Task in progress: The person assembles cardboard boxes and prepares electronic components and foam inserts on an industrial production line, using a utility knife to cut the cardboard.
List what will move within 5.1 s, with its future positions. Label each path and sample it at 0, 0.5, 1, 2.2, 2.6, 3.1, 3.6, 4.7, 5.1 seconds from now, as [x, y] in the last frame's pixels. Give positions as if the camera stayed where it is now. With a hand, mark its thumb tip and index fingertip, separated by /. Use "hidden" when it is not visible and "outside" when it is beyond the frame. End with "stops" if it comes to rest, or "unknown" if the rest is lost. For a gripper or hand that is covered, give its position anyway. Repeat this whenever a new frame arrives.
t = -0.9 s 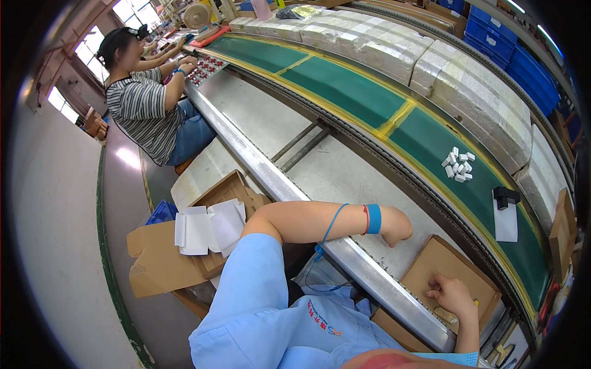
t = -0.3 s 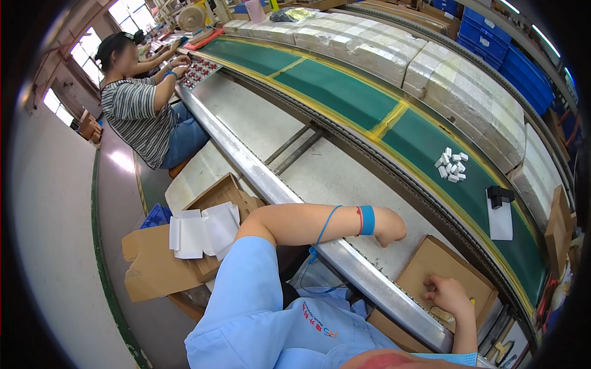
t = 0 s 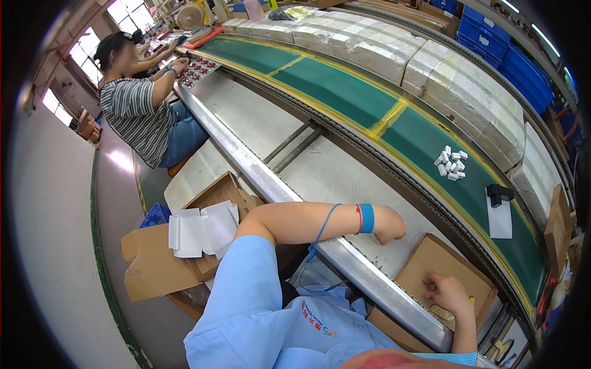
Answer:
circuit board panel with red components: [198, 70] [198, 70] [198, 70] [198, 70] [198, 70] [198, 70] [249, 108] [281, 125] [281, 126]
left hand: [381, 240]/[393, 238] [381, 244]/[393, 238] [381, 241]/[394, 237] [380, 251]/[383, 243] [409, 233]/[418, 224] [223, 111]/[221, 104] [198, 96]/[186, 103] [221, 110]/[228, 111] [216, 105]/[221, 116]
right hand: [427, 297]/[429, 285] [426, 296]/[430, 285] [427, 294]/[429, 283] [434, 288]/[434, 276] [444, 277]/[444, 267] [461, 262]/[461, 264] [448, 267]/[446, 279] [443, 269]/[442, 278] [442, 270]/[442, 279]

